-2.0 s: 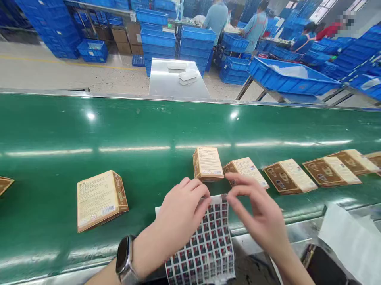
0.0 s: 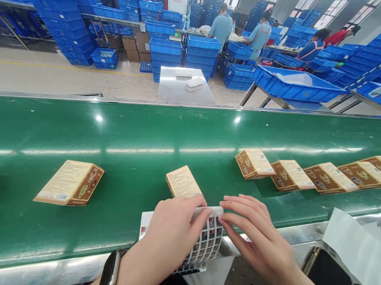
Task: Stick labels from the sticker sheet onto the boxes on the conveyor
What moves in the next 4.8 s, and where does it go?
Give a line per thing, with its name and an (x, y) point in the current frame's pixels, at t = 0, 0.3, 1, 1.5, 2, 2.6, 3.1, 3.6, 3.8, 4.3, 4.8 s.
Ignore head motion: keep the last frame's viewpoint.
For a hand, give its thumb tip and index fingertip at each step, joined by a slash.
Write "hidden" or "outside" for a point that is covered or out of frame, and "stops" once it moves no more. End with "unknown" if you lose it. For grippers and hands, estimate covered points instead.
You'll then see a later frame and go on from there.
holographic sticker sheet: (199, 239) (182, 251) (177, 254) (107, 271) (35, 280) (22, 279) (43, 268) (34, 275) outside outside outside
left hand: (206, 209)/(203, 219) (189, 234)/(184, 242) (188, 239)/(182, 247) (125, 241)/(124, 251) (56, 255)/(55, 261) (40, 250)/(38, 259) (68, 238)/(67, 242) (65, 242)/(63, 247) (19, 255)/(24, 260) outside outside
right hand: (231, 220)/(222, 220) (203, 175)/(199, 173) (192, 177)/(201, 173) (135, 250)/(133, 233) (59, 254)/(61, 260) (79, 218)/(77, 212) (86, 179)/(103, 177) (91, 180)/(116, 175) (81, 182)/(101, 177) outside outside

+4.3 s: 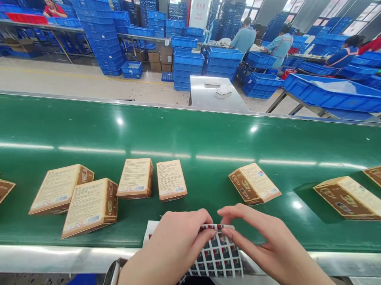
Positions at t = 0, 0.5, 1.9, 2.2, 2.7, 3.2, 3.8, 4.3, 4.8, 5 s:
holographic sticker sheet: (211, 252) (177, 257) (128, 265) (107, 270) (93, 264) (112, 257) (104, 262) (14, 280) (17, 274) (17, 270)
left hand: (210, 228)/(209, 236) (176, 233)/(175, 239) (132, 252)/(133, 248) (116, 244)/(116, 256) (99, 239)/(98, 251) (124, 229)/(125, 234) (122, 231)/(124, 234) (39, 262)/(34, 269) (32, 261)/(19, 273) (30, 254)/(21, 266)
right hand: (225, 225)/(220, 218) (198, 183)/(194, 184) (152, 241)/(147, 229) (132, 244)/(120, 254) (120, 239)/(112, 246) (154, 170)/(163, 169) (151, 173)/(164, 174) (11, 275)/(35, 261) (35, 261)/(20, 259) (36, 259)/(26, 263)

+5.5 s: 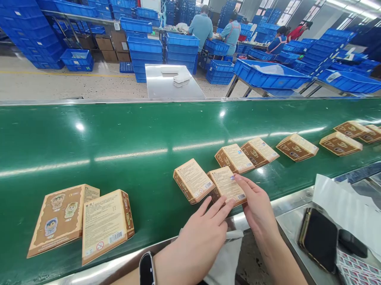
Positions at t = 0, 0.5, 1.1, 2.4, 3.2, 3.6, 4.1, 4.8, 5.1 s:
holographic sticker sheet: (226, 237) (221, 253) (175, 263) (186, 265) (159, 277) (152, 281) outside outside outside
left hand: (222, 239)/(223, 225) (214, 238)/(211, 240) (174, 247)/(171, 256) (189, 238)/(189, 254) (187, 225)/(182, 237) (188, 225)/(181, 236) outside outside (62, 283)/outside
right hand: (235, 177)/(233, 177) (242, 176)/(247, 175) (191, 241)/(185, 249) (207, 235)/(199, 243) (198, 171)/(203, 175) (197, 173)/(205, 175) (161, 239)/(167, 222) outside outside

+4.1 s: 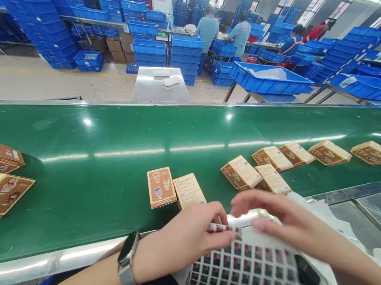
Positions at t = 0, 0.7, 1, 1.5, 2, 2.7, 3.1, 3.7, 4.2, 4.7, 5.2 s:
holographic sticker sheet: (238, 257) (178, 242) (167, 244) (176, 280) outside outside outside (29, 272) (66, 259) (65, 254) (11, 260)
brown and cream box: (161, 187) (161, 187) (161, 187) (161, 187) (161, 187) (26, 222) (46, 178) stops
left hand: (243, 245)/(235, 243) (185, 222)/(182, 233) (177, 220)/(174, 232) (175, 266)/(173, 269) (175, 265)/(175, 269) outside outside (43, 246)/(41, 257) (80, 244)/(68, 252) (78, 230)/(86, 237) (40, 221)/(37, 247)
right hand: (244, 195)/(237, 189) (201, 226)/(193, 221) (193, 224)/(182, 221) (203, 186)/(204, 186) (203, 183)/(214, 178) (68, 227)/(50, 182) (16, 242)/(22, 226) (88, 205)/(94, 206) (121, 182)/(130, 187) (110, 196)/(120, 186) (50, 233)/(32, 228)

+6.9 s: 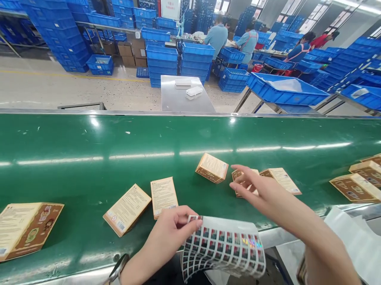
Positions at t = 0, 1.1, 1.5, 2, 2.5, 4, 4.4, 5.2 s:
holographic sticker sheet: (221, 247) (259, 219) (268, 219) (304, 248) (236, 283) (179, 256) (179, 251) (192, 256)
brown and cream box: (164, 196) (164, 196) (164, 196) (164, 196) (208, 208) (234, 185) stops
left hand: (204, 222)/(199, 229) (250, 181)/(246, 190) (259, 180)/(254, 188) (293, 230)/(291, 240) (228, 276)/(229, 283) (178, 241)/(182, 244) (173, 239)/(174, 240) (166, 223)/(167, 198)
right hand: (229, 188)/(224, 171) (241, 152)/(237, 156) (245, 153)/(245, 156) (251, 158)/(248, 152) (206, 211)/(206, 182) (193, 183)/(193, 182) (197, 181)/(198, 185) (222, 242)/(215, 221)

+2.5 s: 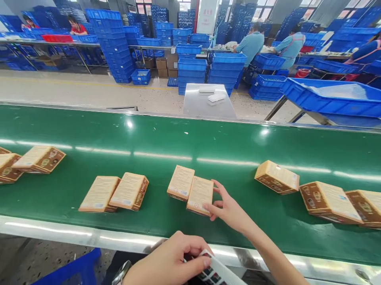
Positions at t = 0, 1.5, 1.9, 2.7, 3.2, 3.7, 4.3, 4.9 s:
holographic sticker sheet: (215, 272) (171, 235) (172, 231) (175, 226) (165, 266) (203, 206) (210, 219) (217, 221)
brown and cream box: (200, 196) (239, 188) stops
left hand: (209, 262)/(210, 271) (172, 222)/(175, 227) (168, 219)/(169, 221) (160, 196)/(165, 178) (182, 233)/(182, 237) (211, 195)/(209, 203) (227, 199)/(227, 201) (246, 202)/(240, 206)
right hand: (204, 205)/(210, 181) (195, 176)/(197, 177) (200, 176)/(202, 181) (203, 222)/(203, 205) (199, 240)/(196, 238) (233, 196)/(224, 195) (242, 162)/(242, 168) (254, 164)/(261, 163)

